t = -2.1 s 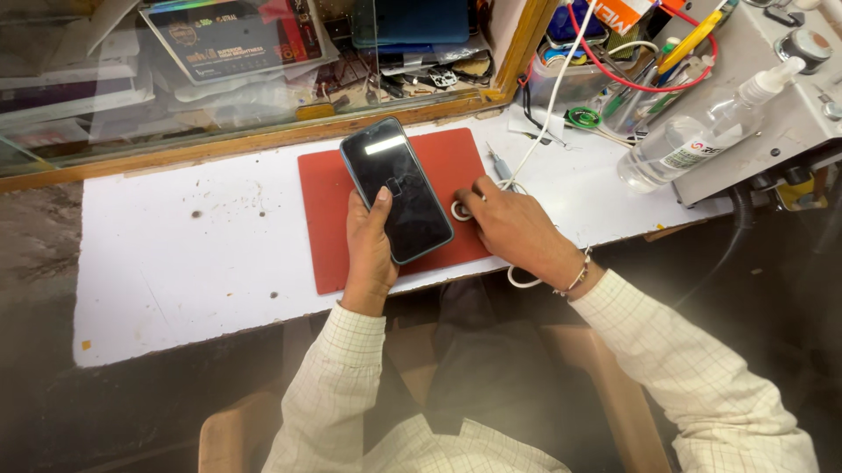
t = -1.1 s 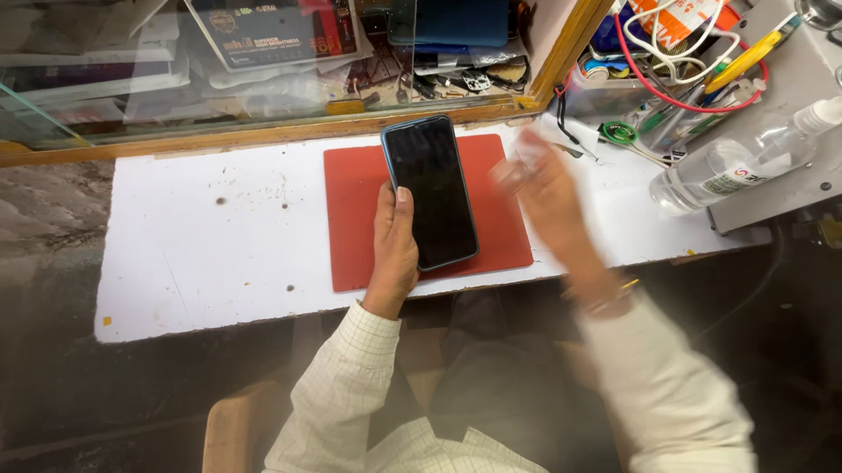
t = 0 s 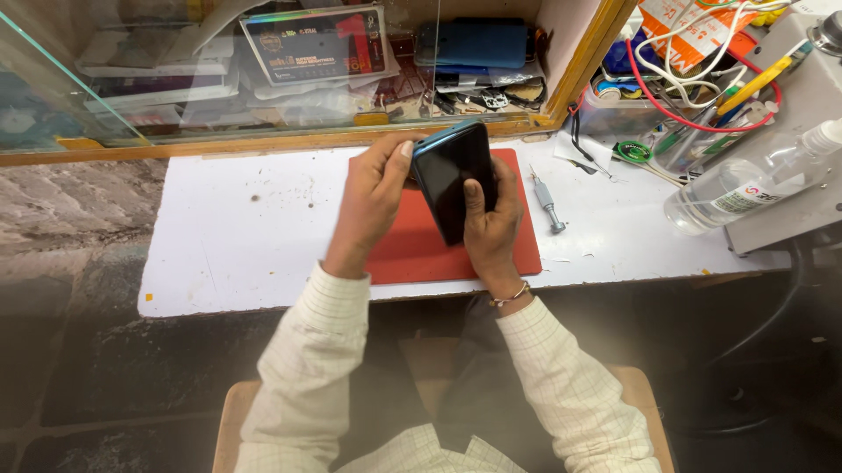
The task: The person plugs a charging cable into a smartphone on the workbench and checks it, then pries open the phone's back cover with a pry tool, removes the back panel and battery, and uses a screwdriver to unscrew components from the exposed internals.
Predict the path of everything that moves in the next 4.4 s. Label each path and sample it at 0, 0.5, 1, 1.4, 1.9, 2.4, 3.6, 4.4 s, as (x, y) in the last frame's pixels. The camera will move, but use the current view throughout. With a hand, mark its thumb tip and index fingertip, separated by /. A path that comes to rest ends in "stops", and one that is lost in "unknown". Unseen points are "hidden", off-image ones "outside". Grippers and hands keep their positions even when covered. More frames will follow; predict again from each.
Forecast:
blue smartphone: (455, 179) (437, 185) (435, 185) (435, 185) (427, 185) (438, 176) (513, 181) (454, 178)
dark grey-blue phone case: (455, 181) hidden hidden hidden hidden (411, 152) (265, 233) (255, 222)
left hand: (410, 143)/(431, 143) (427, 149)/(435, 137) (411, 151)/(425, 111) (407, 156)/(425, 117) (414, 144)/(422, 133) (415, 145)/(425, 127) (278, 154)/(270, 134) (429, 160)/(433, 137)
right hand: (469, 183)/(484, 159) (406, 232)/(466, 152) (406, 232)/(463, 155) (404, 231)/(466, 156) (406, 229)/(461, 157) (417, 219)/(466, 156) (543, 185)/(480, 169) (457, 203)/(477, 159)

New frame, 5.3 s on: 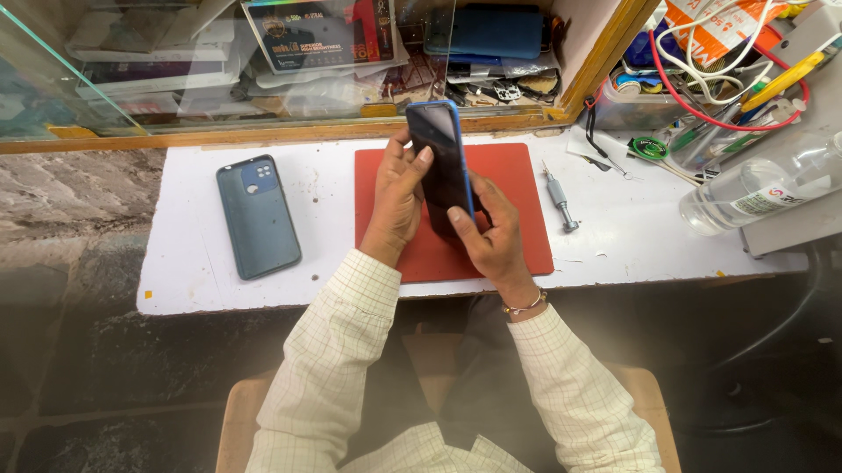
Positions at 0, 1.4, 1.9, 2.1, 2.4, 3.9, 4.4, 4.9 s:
blue smartphone: (441, 164) (439, 182) (444, 182) (442, 179) (435, 182) (458, 187) stops
SIM ejector pin on black strap and cord: (596, 145) (596, 145) (596, 145) (596, 145) hidden (546, 129) (532, 128) (514, 134)
left hand: (428, 151)/(421, 126) (412, 163)/(468, 169) (403, 156)/(471, 162) (401, 154)/(466, 162) (403, 155)/(459, 164) (447, 160)/(456, 144) (452, 165)/(460, 146) (458, 169)/(457, 141)

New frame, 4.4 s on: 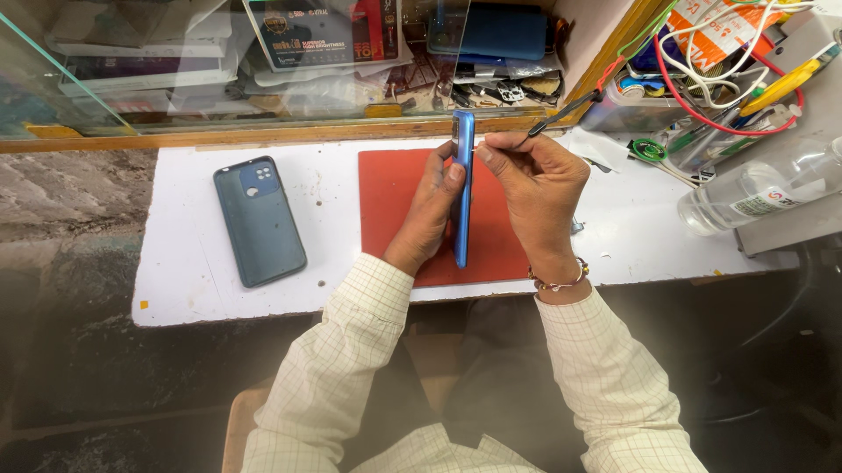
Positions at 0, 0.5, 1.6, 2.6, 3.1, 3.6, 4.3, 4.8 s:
blue smartphone: (463, 189) (465, 189) (454, 186) (450, 178) stops
SIM ejector pin on black strap and cord: (537, 130) (520, 136) (539, 148) (631, 128) stops
left hand: (455, 166)/(459, 146) (461, 170)/(457, 141) (453, 174)/(442, 138) (402, 148)/(411, 138) (398, 154)/(404, 159) (393, 147)/(400, 160) (392, 147)/(402, 162) (390, 147)/(395, 163)
right hand: (485, 150)/(493, 140) (482, 155)/(490, 146) (498, 173)/(506, 171) (435, 239)/(494, 169) (434, 244)/(486, 174) (436, 246)/(485, 175) (439, 245)/(485, 174) (442, 242)/(488, 175)

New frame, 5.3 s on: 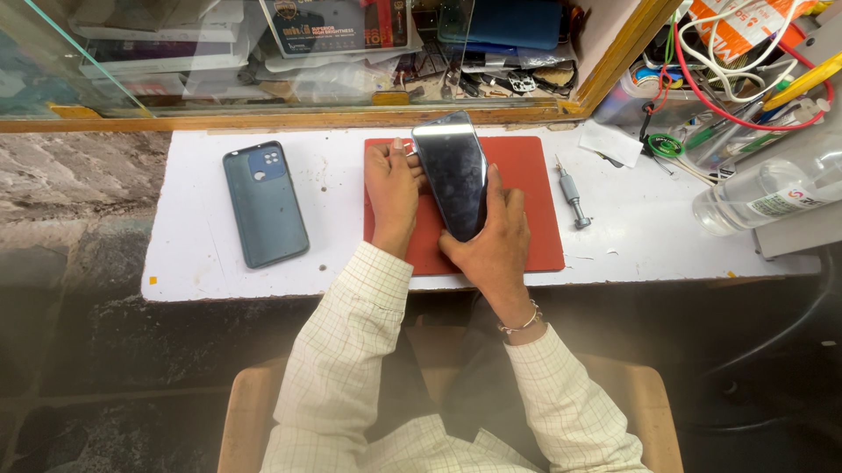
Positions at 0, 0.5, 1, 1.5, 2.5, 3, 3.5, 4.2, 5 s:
blue smartphone: (451, 176) (454, 173) (456, 172) (457, 171) (479, 168) (484, 167) (478, 169) (468, 172) (457, 173)
dark grey-blue phone case: (264, 204) (264, 204) (246, 200) (190, 199) stops
SIM card tray: (407, 148) (404, 149) (312, 164) (255, 165) (254, 159) stops
left hand: (395, 141)/(403, 152) (386, 142)/(394, 151) (290, 155)/(299, 163) (234, 155)/(245, 165) (265, 133)/(232, 130) (454, 147)/(462, 122) (444, 146)/(457, 132) (431, 147)/(440, 141) (410, 142)/(430, 143)
right hand: (447, 235)/(495, 166) (448, 232)/(497, 165) (447, 230)/(497, 164) (448, 231)/(498, 166) (469, 228)/(502, 165) (458, 239)/(508, 161) (445, 242)/(506, 161) stops

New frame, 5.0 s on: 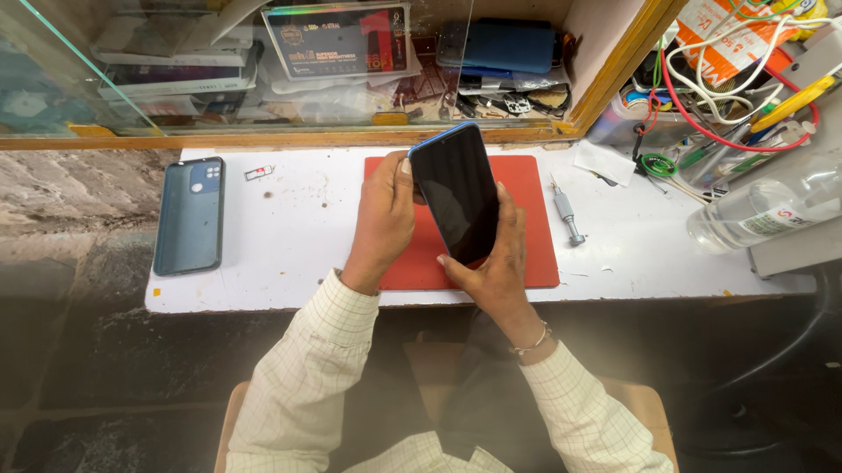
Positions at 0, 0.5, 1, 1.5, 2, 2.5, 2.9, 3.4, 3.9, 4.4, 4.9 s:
blue smartphone: (455, 191) (456, 193) (454, 198) (451, 206) (450, 199) (477, 223) (471, 227) (471, 226) (469, 227) (467, 227) (459, 229)
left hand: (409, 160)/(428, 161) (410, 179)/(420, 181) (411, 193)/(418, 188) (404, 196)/(403, 207) (428, 170)/(444, 164) (444, 220)/(443, 213) (456, 231)/(440, 195) (453, 226)/(433, 194) (436, 225)/(433, 197) (436, 227)/(437, 198) (441, 228)/(420, 157)
right hand: (441, 256)/(501, 182) (443, 249)/(498, 183) (441, 247)/(493, 184) (443, 248)/(488, 190) (439, 249)/(487, 180) (525, 224)/(536, 192) (521, 228)/(514, 219) (530, 224)/(522, 217) (523, 225)/(517, 217) (487, 213)/(481, 206) (433, 194)/(434, 191)

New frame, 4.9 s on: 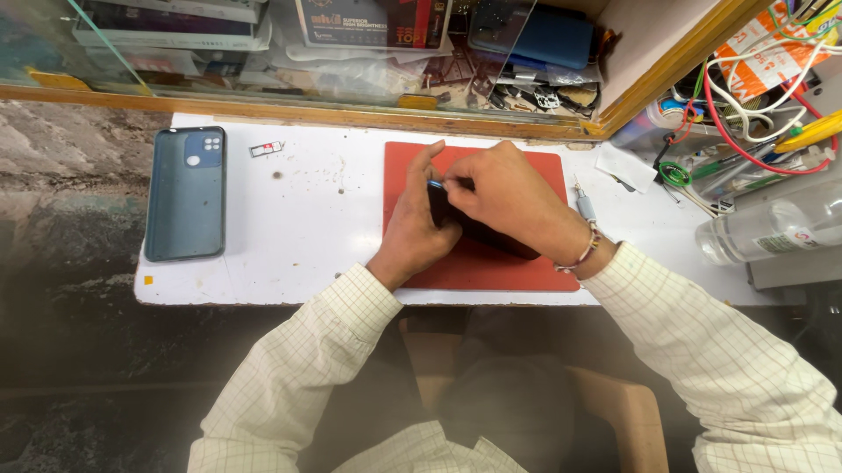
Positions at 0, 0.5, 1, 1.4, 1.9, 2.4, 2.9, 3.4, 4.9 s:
blue smartphone: (471, 223) (492, 215) (478, 195) (488, 177) (519, 176) (524, 176) (532, 184) (539, 182) (473, 174)
left hand: (450, 220)/(436, 144) (454, 213)/(430, 127) (470, 193)/(457, 168) (520, 185)/(483, 106) (545, 192)/(533, 107) (554, 195)/(537, 126) (551, 214)/(541, 142) (554, 217)/(552, 146) (454, 195)/(433, 146)
right hand: (449, 185)/(449, 181) (442, 165)/(450, 163) (498, 219)/(499, 192) (498, 209)/(500, 191) (549, 175)/(553, 154) (556, 180)/(557, 163) (566, 192)/(559, 184) (576, 188)/(567, 187) (482, 197)/(459, 195)

